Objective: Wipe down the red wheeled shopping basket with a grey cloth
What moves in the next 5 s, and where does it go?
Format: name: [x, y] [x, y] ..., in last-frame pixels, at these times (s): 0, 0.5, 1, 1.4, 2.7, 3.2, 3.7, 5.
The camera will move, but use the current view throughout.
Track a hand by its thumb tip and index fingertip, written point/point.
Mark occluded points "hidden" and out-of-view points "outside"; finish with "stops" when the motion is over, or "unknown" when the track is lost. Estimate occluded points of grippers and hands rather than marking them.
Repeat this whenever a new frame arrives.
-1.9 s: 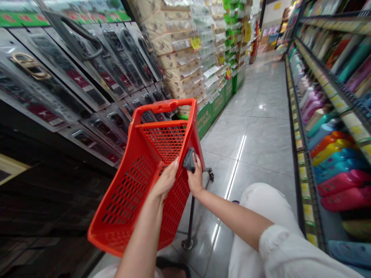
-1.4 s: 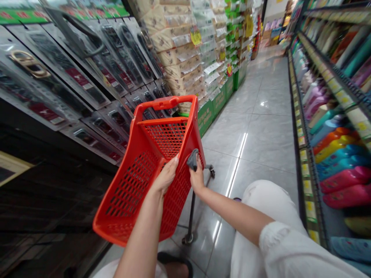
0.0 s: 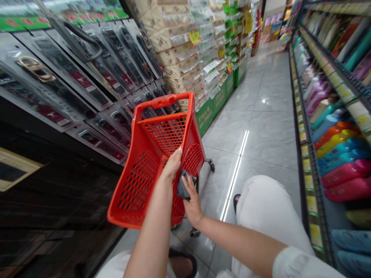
red wheeled shopping basket: [161, 161] [161, 160] [161, 158] [162, 159] [163, 159] [161, 158] [153, 165] [154, 161]
grey cloth: [183, 186] [190, 159] [186, 173] [197, 156] [198, 159] [187, 173] [189, 168] [181, 165]
left hand: [184, 147]/[188, 145] [183, 145]/[189, 148] [183, 142]/[189, 145] [184, 143]/[190, 147] [183, 144]/[186, 144] [175, 178]/[179, 171] [172, 177]/[180, 172] [165, 175]/[182, 170]
right hand: [184, 193]/[183, 174] [186, 168]/[188, 153] [183, 180]/[186, 165] [193, 162]/[195, 152] [195, 164]/[196, 153] [186, 179]/[189, 165] [184, 176]/[187, 165] [181, 170]/[180, 158]

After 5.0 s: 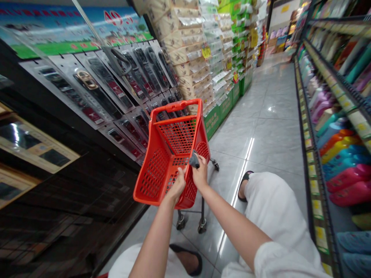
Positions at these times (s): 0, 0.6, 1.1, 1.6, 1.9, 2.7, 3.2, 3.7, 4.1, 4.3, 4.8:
grey cloth: [194, 161] [194, 172] [193, 155] [188, 181] [189, 173] [191, 176] [193, 171] [196, 164] [196, 167] [192, 182] [186, 178]
left hand: [182, 166]/[195, 164] [177, 166]/[193, 164] [176, 166]/[193, 163] [173, 166]/[195, 166] [171, 165]/[193, 163] [181, 164]/[189, 158] [185, 165]/[190, 159] [181, 198]/[182, 200] [179, 197]/[181, 206] [181, 193]/[182, 201] [181, 192]/[182, 200]
right hand: [194, 165]/[194, 154] [199, 174]/[188, 165] [199, 159]/[187, 149] [195, 184]/[182, 175] [196, 179]/[184, 169] [195, 185]/[189, 168] [197, 177]/[190, 164] [199, 173]/[195, 158] [198, 177]/[194, 162] [194, 188]/[189, 172] [191, 183]/[180, 175]

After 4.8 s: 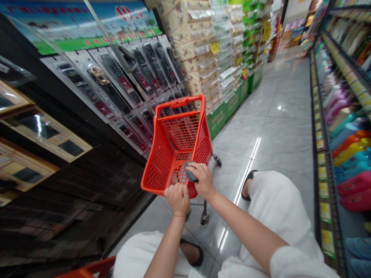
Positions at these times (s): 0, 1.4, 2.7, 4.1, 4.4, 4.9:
grey cloth: [190, 172] [202, 151] [211, 155] [207, 170] [201, 174] [201, 182]
left hand: [185, 185]/[186, 193] [182, 190]/[183, 200] [181, 191]/[183, 200] [182, 189]/[184, 195] [182, 188]/[185, 195] [183, 186]/[186, 193]
right hand: [195, 177]/[185, 169] [207, 158]/[199, 147] [208, 164]/[212, 150] [203, 174]/[204, 166] [199, 179]/[201, 168] [198, 187]/[198, 174]

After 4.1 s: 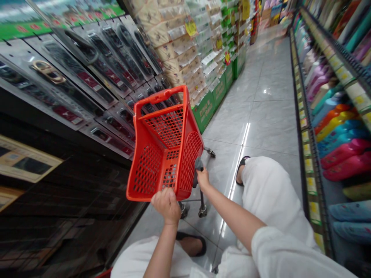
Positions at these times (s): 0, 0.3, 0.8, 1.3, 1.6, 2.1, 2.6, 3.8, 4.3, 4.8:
grey cloth: [198, 166] [192, 171] [193, 180] [202, 172] [207, 167] [210, 169] [197, 143] [208, 149] [212, 155] [213, 163]
left hand: [171, 193]/[175, 199] [171, 192]/[176, 198] [172, 189]/[177, 195] [193, 181]/[194, 185] [189, 182]/[191, 179] [189, 177]/[187, 185] [195, 183]/[192, 190] [200, 174]/[197, 183] [198, 176]/[196, 180] [197, 176]/[195, 182]
right hand: [195, 171]/[195, 162] [191, 177]/[192, 165] [190, 186]/[189, 172] unknown

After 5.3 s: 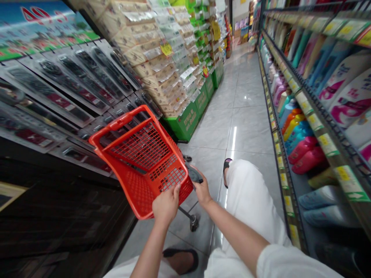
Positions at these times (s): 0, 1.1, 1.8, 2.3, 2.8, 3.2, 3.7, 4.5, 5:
red wheeled shopping basket: [144, 161] [142, 161] [146, 167] [145, 174] [148, 182] [138, 192] [116, 203] [105, 207] [106, 201]
grey cloth: [194, 175] [198, 183] [194, 165] [197, 158] [199, 166] [192, 165] [177, 164] [183, 179] [186, 166]
left hand: [178, 185]/[177, 190] [180, 184]/[179, 191] [183, 196]/[176, 203] [196, 201]/[193, 205] [196, 220]/[194, 225] [203, 216]/[201, 222] [190, 202]/[186, 208] [189, 202]/[179, 200] [184, 197]/[181, 200]
right hand: [191, 179]/[190, 170] [196, 181]/[194, 174] [200, 171]/[188, 161] [201, 161]/[192, 155] [202, 169]/[191, 164] [193, 170]/[185, 167] [188, 168]/[171, 167] [186, 179]/[174, 174] [184, 169]/[179, 163]

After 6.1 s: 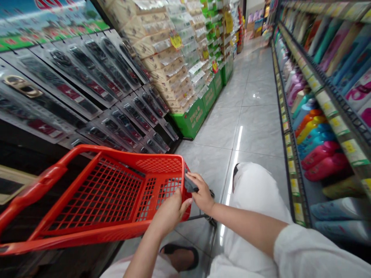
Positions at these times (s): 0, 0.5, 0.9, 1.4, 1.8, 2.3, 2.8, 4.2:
grey cloth: [190, 184] [194, 177] [191, 170] [193, 176] [193, 176] [193, 170] [193, 162] [198, 164]
left hand: [190, 199]/[185, 198] [190, 196]/[185, 197] [190, 196]/[184, 197] [190, 192]/[187, 193] [188, 177]/[192, 181] [190, 172]/[193, 174] [191, 167]/[192, 170] [171, 161]/[189, 165]
right hand: [194, 190]/[185, 174] [192, 174]/[188, 168] [190, 176]/[187, 166] [189, 174]/[187, 165] [189, 174]/[187, 164] [190, 169]/[187, 159] [190, 165]/[187, 157] [196, 163]/[191, 155]

